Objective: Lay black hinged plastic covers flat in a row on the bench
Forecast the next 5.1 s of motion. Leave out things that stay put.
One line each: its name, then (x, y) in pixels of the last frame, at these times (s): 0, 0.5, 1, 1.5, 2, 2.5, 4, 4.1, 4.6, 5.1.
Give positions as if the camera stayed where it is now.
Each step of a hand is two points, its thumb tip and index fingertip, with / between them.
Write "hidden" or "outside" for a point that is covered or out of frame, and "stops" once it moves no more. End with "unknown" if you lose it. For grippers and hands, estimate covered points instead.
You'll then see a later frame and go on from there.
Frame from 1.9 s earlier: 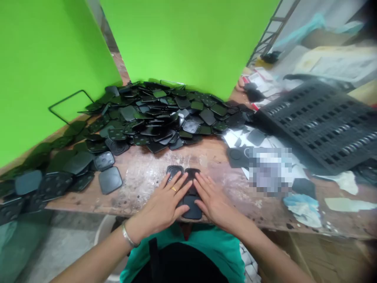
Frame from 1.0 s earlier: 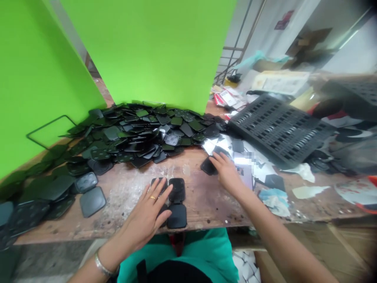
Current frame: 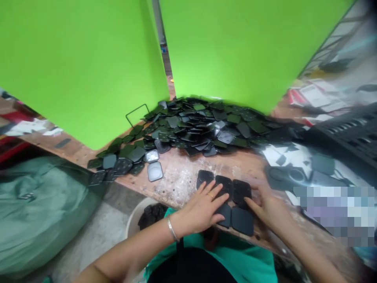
black hinged plastic cover: (154, 163) (155, 162) (167, 172) (182, 185) (186, 185) stops
black hinged plastic cover: hidden hidden hidden hidden hidden hidden (268, 210) (266, 209) (260, 207) (260, 209)
left hand: (223, 220)/(229, 195) (165, 174)/(160, 161) unknown
right hand: (248, 197)/(249, 188) (254, 195)/(252, 195) (268, 202)/(264, 201) (267, 203)/(263, 202) (244, 207)/(243, 187) (233, 200)/(233, 183) (265, 227)/(263, 215) (259, 228)/(260, 213) (256, 215)/(253, 193) (258, 218)/(260, 195)

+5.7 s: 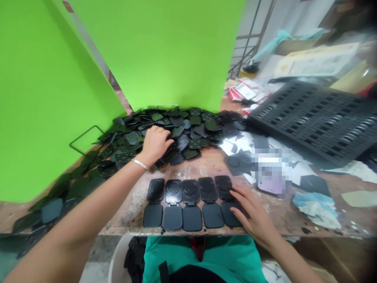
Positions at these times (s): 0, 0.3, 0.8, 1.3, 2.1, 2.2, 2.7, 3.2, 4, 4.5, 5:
black hinged plastic cover: hidden hidden (188, 137) (173, 133) (120, 186) (120, 194) (136, 204) stops
left hand: (172, 140)/(169, 135) (187, 147)/(184, 144) (185, 143)/(184, 138) (167, 136)/(171, 129) (109, 188)/(107, 177) (111, 200)/(108, 189) (128, 215)/(130, 201) (140, 215)/(142, 199) (144, 213)/(148, 196) (158, 217)/(163, 201) (185, 212)/(189, 198)
right hand: (233, 207)/(229, 191) (233, 207)/(229, 192) (235, 208)/(230, 196) (234, 208)/(230, 198) (234, 209)/(230, 198) (234, 209)/(230, 198) (234, 210)/(228, 198) (232, 212)/(225, 197) (190, 187)/(182, 178) (188, 156)/(182, 152) (261, 193)/(252, 190)

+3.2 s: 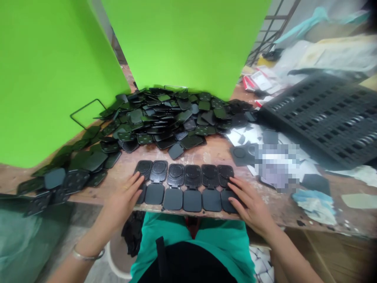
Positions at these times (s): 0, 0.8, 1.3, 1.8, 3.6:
left hand: (141, 192)/(144, 177) (145, 190)/(151, 174) (159, 195)/(166, 181) (186, 193)/(192, 181) (137, 151)/(147, 143)
right hand: (232, 198)/(226, 184) (193, 171)/(186, 161) (193, 141)/(187, 137) (266, 183)/(257, 179) unknown

